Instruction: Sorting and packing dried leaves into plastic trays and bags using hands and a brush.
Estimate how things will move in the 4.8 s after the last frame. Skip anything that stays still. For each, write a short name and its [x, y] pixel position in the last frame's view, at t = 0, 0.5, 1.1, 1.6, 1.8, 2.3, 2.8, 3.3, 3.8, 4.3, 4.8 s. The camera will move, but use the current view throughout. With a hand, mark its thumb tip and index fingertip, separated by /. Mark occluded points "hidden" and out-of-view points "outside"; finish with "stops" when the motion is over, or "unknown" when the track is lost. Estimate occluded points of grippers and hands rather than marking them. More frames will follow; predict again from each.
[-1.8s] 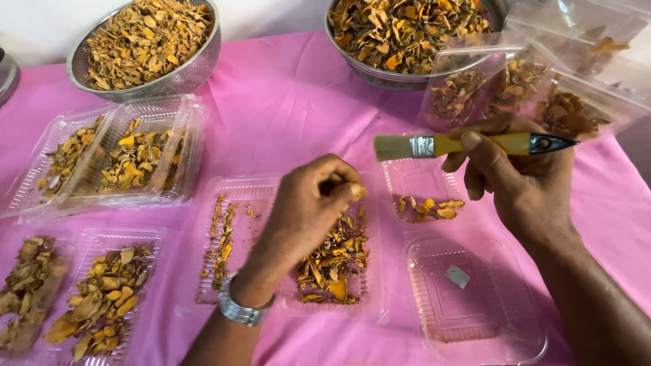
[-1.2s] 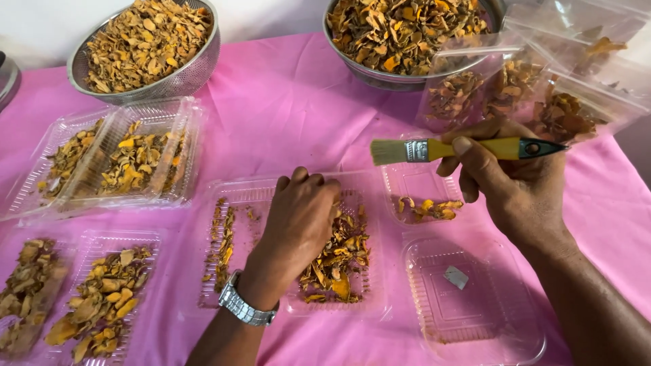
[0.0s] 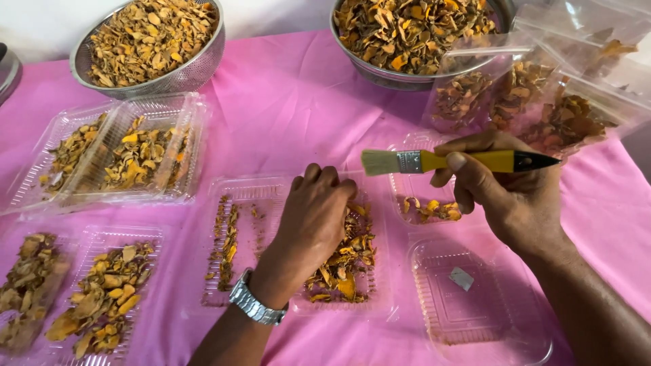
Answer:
yellow-handled paintbrush: [460, 162] [459, 163] [454, 169] [449, 173] [462, 166] [499, 139] [485, 147] [465, 162] [480, 159] [489, 148] [482, 153]
small brown dried slice: hidden hidden hidden hidden hidden hidden hidden [361, 200] [361, 180] [421, 196] [421, 196]
left hand: [336, 205]/[349, 197] [345, 209]/[352, 205] [341, 183]/[357, 181] [344, 179]/[350, 175] [347, 181]/[351, 177] [390, 198]/[395, 172] [345, 215]/[364, 199] [358, 202]/[361, 203] [358, 189]/[355, 180] [366, 242]/[364, 232] [349, 243]/[350, 234]
right hand: [456, 158]/[444, 152] [452, 158]/[439, 155] [449, 167]/[438, 159] [443, 172]/[435, 164] [454, 161]/[444, 161] [493, 126]/[483, 132] [475, 134]/[464, 139] [459, 156]/[449, 157] [481, 153]/[470, 159] [481, 134]/[477, 139] [472, 139]/[464, 145]

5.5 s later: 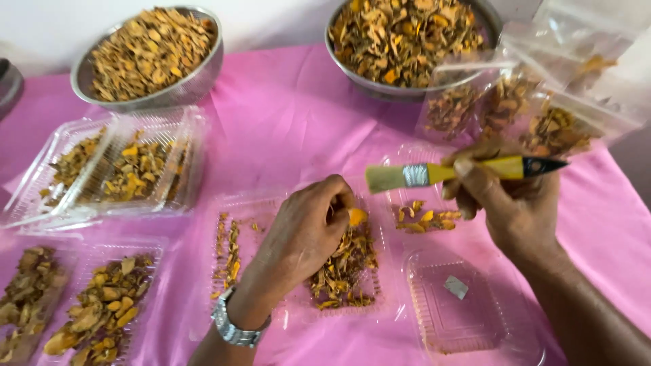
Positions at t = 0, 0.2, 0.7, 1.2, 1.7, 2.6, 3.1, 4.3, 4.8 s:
yellow-handled paintbrush: [466, 172] [437, 191] [444, 188] [456, 181] [483, 146] [459, 165] [442, 181] [467, 160] [423, 194]
broad orange dried slice: [356, 217] [354, 211] [348, 198] [361, 201] [408, 201] [429, 206] stops
slender yellow dried strip: hidden hidden hidden hidden hidden [350, 216] [347, 191] [462, 206] [462, 206]
left hand: [347, 215]/[348, 217] [348, 207]/[353, 205] [341, 203]/[344, 195] [350, 203]/[354, 197] [393, 203]/[394, 196] [339, 217]/[345, 215] [347, 188]/[354, 187] [345, 243]/[349, 232] [336, 209]/[339, 197]
right hand: [463, 162]/[453, 166] [437, 187]/[427, 183] [439, 183]/[432, 177] [452, 171]/[444, 177] [482, 140]/[477, 147] [451, 157]/[444, 157] [443, 177]/[431, 175] [462, 150]/[451, 153] [424, 188]/[415, 193]

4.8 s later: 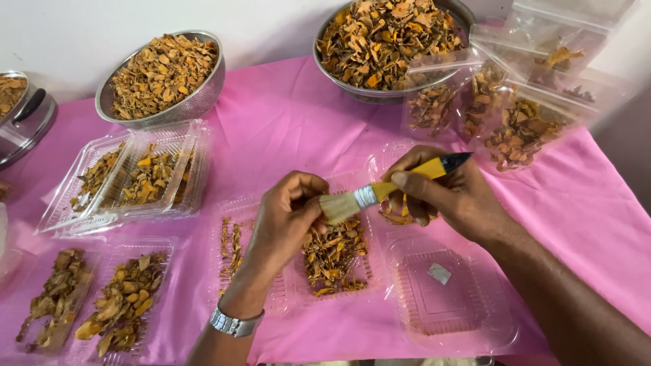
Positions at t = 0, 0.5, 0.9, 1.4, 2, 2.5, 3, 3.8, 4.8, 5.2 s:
yellow-handled paintbrush: [395, 184] [439, 137] [441, 138] [429, 149] [418, 160] [403, 176] [447, 132] [436, 144] [441, 143] [438, 149]
short golden dried strip: [321, 215] [369, 206] hidden hidden hidden hidden hidden hidden hidden hidden
small yellow dried slice: hidden hidden hidden hidden [330, 230] [330, 214] [395, 197] hidden hidden hidden
left hand: [323, 203]/[326, 192] [367, 193]/[366, 185] [340, 223]/[344, 221] [334, 248]/[332, 251] [324, 238]/[333, 228] [326, 218]/[331, 213] [394, 200]/[401, 195] [330, 271]/[340, 265] [331, 159]/[333, 156] [333, 159]/[335, 156]
right hand: [394, 178]/[388, 183] [434, 129]/[428, 129] [434, 131]/[427, 129] [426, 137]/[419, 147] [413, 154]/[405, 156] [394, 178]/[390, 171] [445, 122]/[447, 121] [429, 134]/[425, 143] [438, 135]/[435, 145] [429, 138]/[426, 142]

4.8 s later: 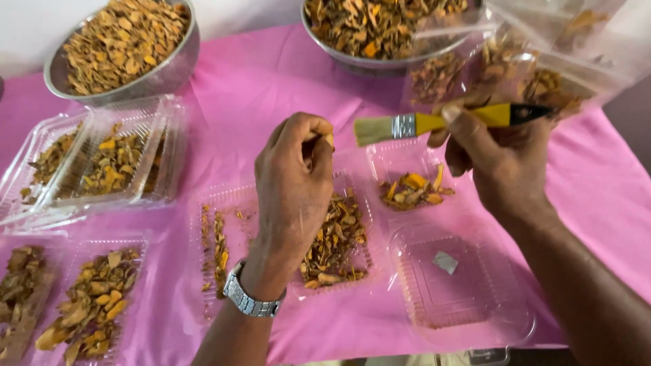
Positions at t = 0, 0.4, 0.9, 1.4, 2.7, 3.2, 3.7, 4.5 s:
yellow-handled paintbrush: [454, 120] [451, 126] [451, 135] [474, 113] [438, 151] [463, 117] [458, 121] [452, 129]
orange-brown dried slice: [329, 140] [331, 141] [340, 150] [401, 188] hidden hidden hidden hidden
left hand: [328, 139]/[330, 136] [329, 139]/[333, 136] [333, 142]/[336, 142] [387, 186]/[394, 179] [336, 179]/[334, 178] [368, 191]/[364, 203] [316, 210]/[341, 209] [331, 188]/[340, 190]
right hand: [451, 110]/[447, 122] [442, 114]/[437, 119] [442, 125]/[446, 126] [470, 100]/[463, 109] [422, 146]/[417, 148] [457, 103]/[455, 112] [446, 109]/[448, 117] [437, 118]/[440, 125]

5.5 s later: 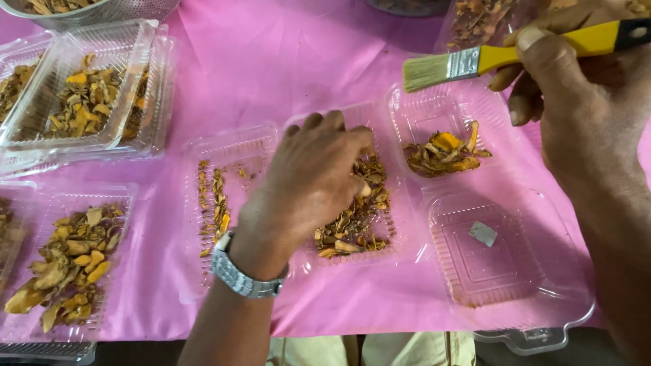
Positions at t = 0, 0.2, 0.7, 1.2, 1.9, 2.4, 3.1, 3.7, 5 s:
yellow-handled paintbrush: [539, 52] [537, 53] [513, 76] [552, 47] [508, 58] [507, 55] hidden [496, 73] [524, 32]
narrow orange dried slice: hidden hidden [362, 134] [402, 130] hidden hidden hidden hidden hidden
small pale dried slice: hidden hidden hidden hidden hidden hidden hidden [367, 150] [392, 131]
left hand: [348, 179]/[364, 155] [349, 169]/[364, 170] [347, 139]/[357, 145] [391, 140]/[398, 152] [342, 180]/[353, 153] [319, 169]/[335, 181] [340, 149]/[350, 162] [351, 144]/[364, 150] [382, 134]/[388, 144]
right hand: [533, 30]/[519, 46] [524, 35]/[518, 48] [491, 62]/[490, 67] [533, 30]/[535, 40] [504, 43]/[499, 45] [510, 32]/[491, 46] outside [479, 39]/[460, 69] outside/[511, 27]

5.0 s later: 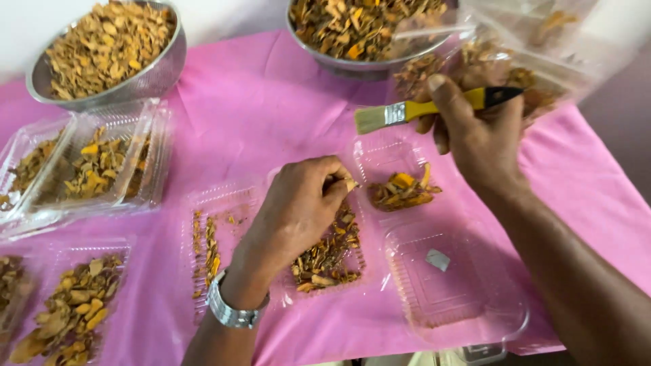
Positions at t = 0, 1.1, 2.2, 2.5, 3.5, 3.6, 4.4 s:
yellow-handled paintbrush: [438, 106] [434, 114] [429, 122] [426, 124] [419, 132] [422, 119] [452, 93]
thin pale yellow dried strip: hidden hidden hidden [333, 260] [326, 169] [330, 167] hidden
left hand: [342, 187]/[348, 195] [311, 254]/[320, 230] [311, 270]/[319, 262] [330, 267]/[317, 276] [325, 179]/[321, 190] [328, 183]/[327, 192] [313, 217]/[352, 199]
right hand: [436, 77]/[429, 102] [423, 87]/[425, 118] [417, 95]/[410, 114] [414, 98]/[408, 118] [419, 102]/[407, 125] [420, 96]/[409, 118] [448, 65]/[435, 89]

